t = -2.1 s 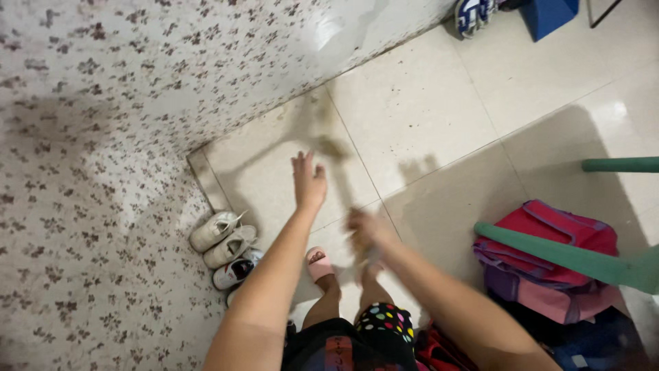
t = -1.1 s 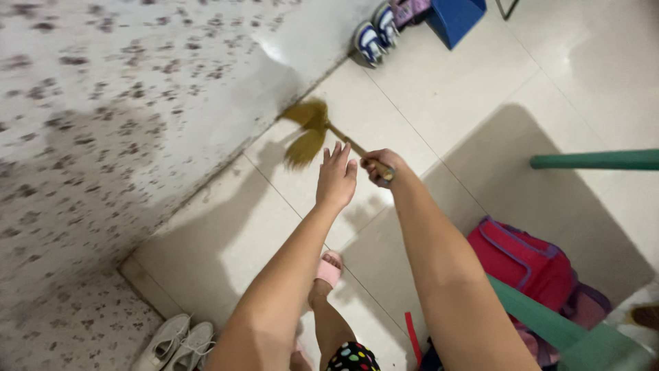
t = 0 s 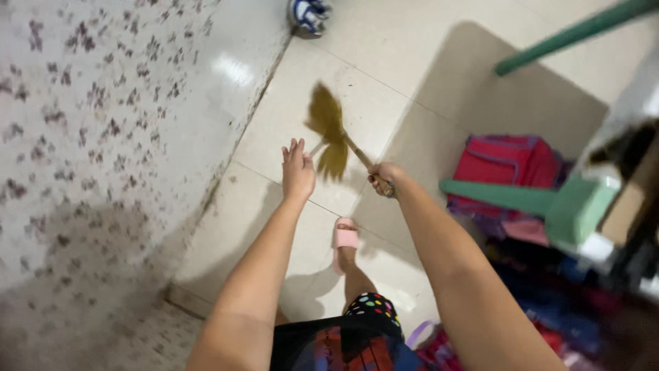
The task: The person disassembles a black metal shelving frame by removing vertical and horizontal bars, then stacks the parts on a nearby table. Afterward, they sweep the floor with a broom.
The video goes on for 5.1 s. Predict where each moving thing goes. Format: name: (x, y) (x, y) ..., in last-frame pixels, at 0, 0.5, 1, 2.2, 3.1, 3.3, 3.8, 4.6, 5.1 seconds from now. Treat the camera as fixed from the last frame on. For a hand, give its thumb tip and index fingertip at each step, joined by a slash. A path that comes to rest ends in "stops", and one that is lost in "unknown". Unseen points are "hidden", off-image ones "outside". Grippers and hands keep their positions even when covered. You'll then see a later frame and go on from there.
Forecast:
grass broom with wooden handle: (348, 142) (385, 167) (460, 310) (464, 266) (432, 231) (406, 216) (416, 114) (407, 99) (392, 139)
left hand: (308, 153)/(302, 139) (383, 191)/(383, 176) (466, 297)/(469, 282) (423, 232)/(439, 219) (396, 174)/(401, 155) (378, 154)/(394, 134) (356, 128)/(370, 106) (356, 123)/(363, 104) (353, 122)/(345, 105)
right hand: (369, 171)/(369, 175) (384, 234)/(382, 222) (433, 337)/(435, 331) (450, 270)/(445, 269) (412, 265)/(413, 259) (389, 216)/(385, 219) (389, 149)/(395, 142) (406, 111)/(405, 116) (403, 204)/(404, 194)

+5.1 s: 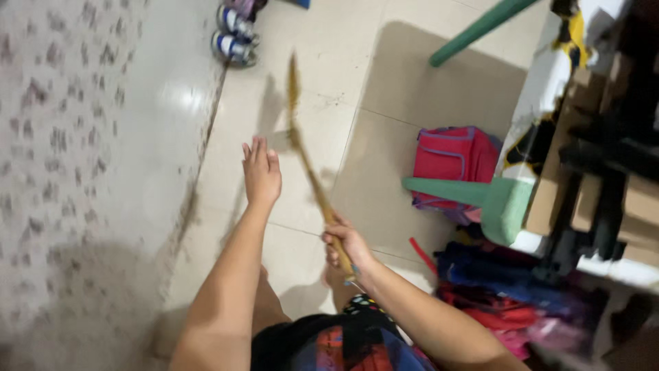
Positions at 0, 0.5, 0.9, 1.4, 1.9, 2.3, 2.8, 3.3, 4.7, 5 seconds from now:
grass broom with wooden handle: (306, 165) (257, 178) (290, 129) (185, 160) (212, 141) (233, 142) (219, 155) (188, 187) (225, 138) (251, 131)
left hand: (272, 154)/(263, 139) (220, 186)/(207, 175) (213, 205)/(204, 193) (210, 196)/(202, 184) (215, 154)/(207, 152) (216, 148)/(207, 148) (217, 154)/(209, 153) (192, 181)/(186, 181) (184, 219)/(177, 215) (203, 184)/(192, 178)
right hand: (328, 224)/(328, 213) (296, 183)/(291, 187) (324, 149)/(323, 154) (233, 180)/(235, 188) (266, 156)/(269, 166) (281, 161)/(282, 168) (271, 186)/(266, 188) (243, 204)/(244, 210) (274, 137)/(276, 142) (308, 151)/(310, 157)

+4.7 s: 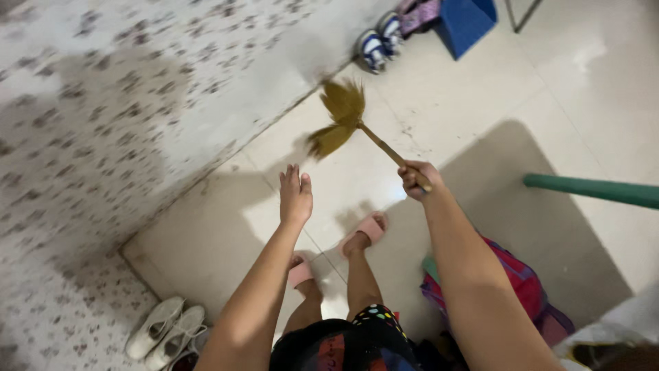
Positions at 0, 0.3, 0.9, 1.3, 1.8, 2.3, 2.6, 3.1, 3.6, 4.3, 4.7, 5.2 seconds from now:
grass broom with wooden handle: (369, 133) (405, 149) (399, 138) (476, 141) (385, 198) (480, 149) (477, 101) (487, 133) (494, 168) (485, 226) (477, 143) (534, 120)
left hand: (307, 175)/(296, 165) (345, 163)/(335, 149) (402, 144)/(393, 131) (407, 149)/(402, 133) (415, 159)/(412, 142) (424, 148)/(419, 133) (459, 135)/(453, 120) (470, 135)/(467, 120) (469, 156)/(470, 144) (484, 191)/(502, 181) (458, 125)/(478, 112) (463, 119)/(487, 103)
right hand: (407, 161)/(406, 166) (438, 198)/(435, 203) (423, 167)/(421, 173) (478, 177)/(475, 175) (399, 224)/(394, 213) (491, 188)/(485, 185) (486, 142)/(482, 147) (488, 189)/(482, 186) (490, 203)/(486, 205) (466, 217)/(464, 217) (465, 136)/(464, 136) (513, 151)/(511, 154)

